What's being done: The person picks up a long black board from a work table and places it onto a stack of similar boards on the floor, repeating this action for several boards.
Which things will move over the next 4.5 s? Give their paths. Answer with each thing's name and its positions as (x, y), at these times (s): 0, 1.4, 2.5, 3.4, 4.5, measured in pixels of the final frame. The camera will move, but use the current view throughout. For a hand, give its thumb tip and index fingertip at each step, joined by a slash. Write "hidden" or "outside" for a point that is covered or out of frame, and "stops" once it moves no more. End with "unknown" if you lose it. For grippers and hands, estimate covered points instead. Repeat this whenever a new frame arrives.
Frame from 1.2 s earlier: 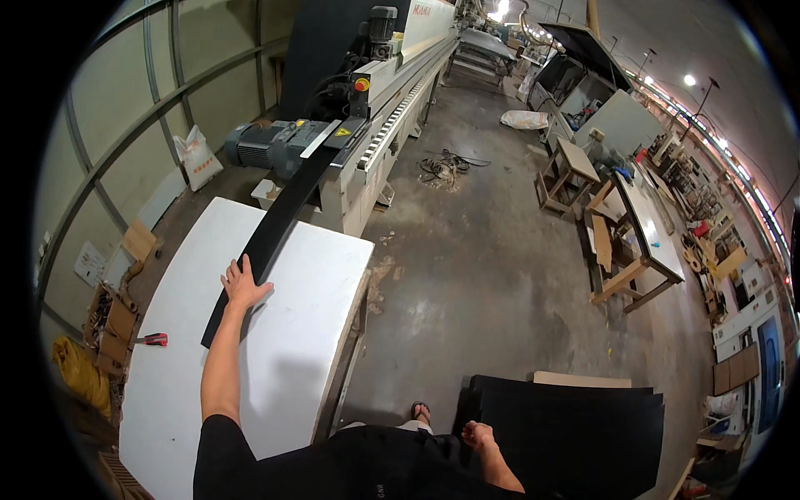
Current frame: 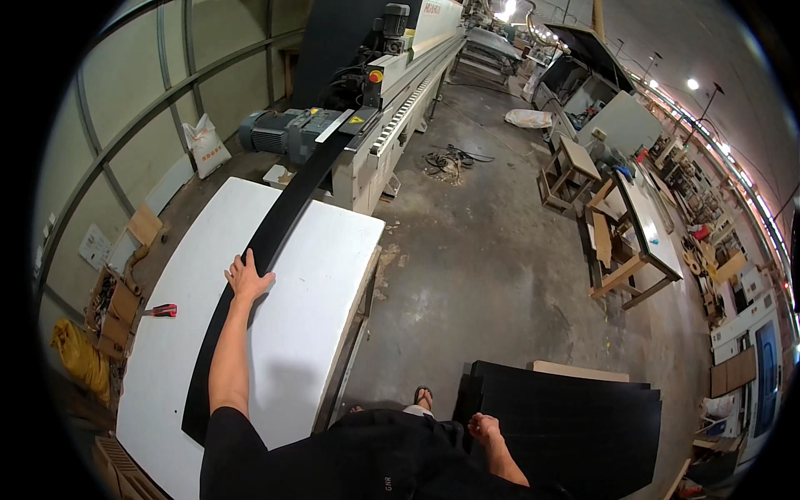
long black board: hidden (227, 329) (305, 335) (497, 381) (553, 363)
right hand: (476, 415)/(473, 418) (390, 344)/(387, 349) (317, 339)/(309, 346) (507, 392)/(495, 385) (527, 374)/(519, 369)

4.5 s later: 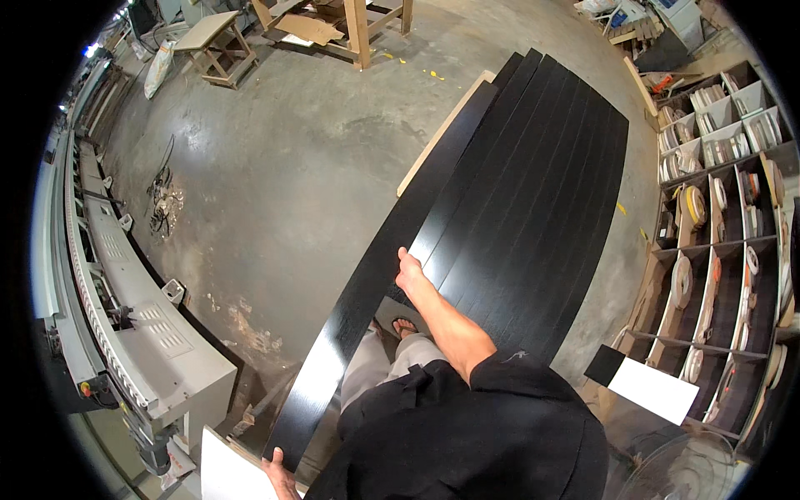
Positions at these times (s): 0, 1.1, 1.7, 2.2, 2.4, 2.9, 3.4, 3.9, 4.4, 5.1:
long black board: (394, 246) (409, 218) (442, 193) (443, 216) (432, 217) (446, 195) (446, 195) (451, 221) stops
left hand: (279, 451)/(272, 444) (286, 402)/(279, 396) (374, 308)/(362, 308) (401, 300)/(396, 309) (394, 299)/(389, 309) (368, 396)/(371, 396) (386, 335)/(380, 339) (413, 288)/(400, 302) (411, 292)/(403, 298) (388, 299)/(401, 297)
right hand: (400, 249)/(391, 252) (409, 241)/(408, 246) (477, 417)/(474, 422) (469, 425)/(467, 426) (475, 421)/(473, 422) (484, 384)/(481, 388) (459, 343)/(464, 338) (427, 267)/(413, 236) (423, 272)/(413, 246) (423, 268)/(413, 245)

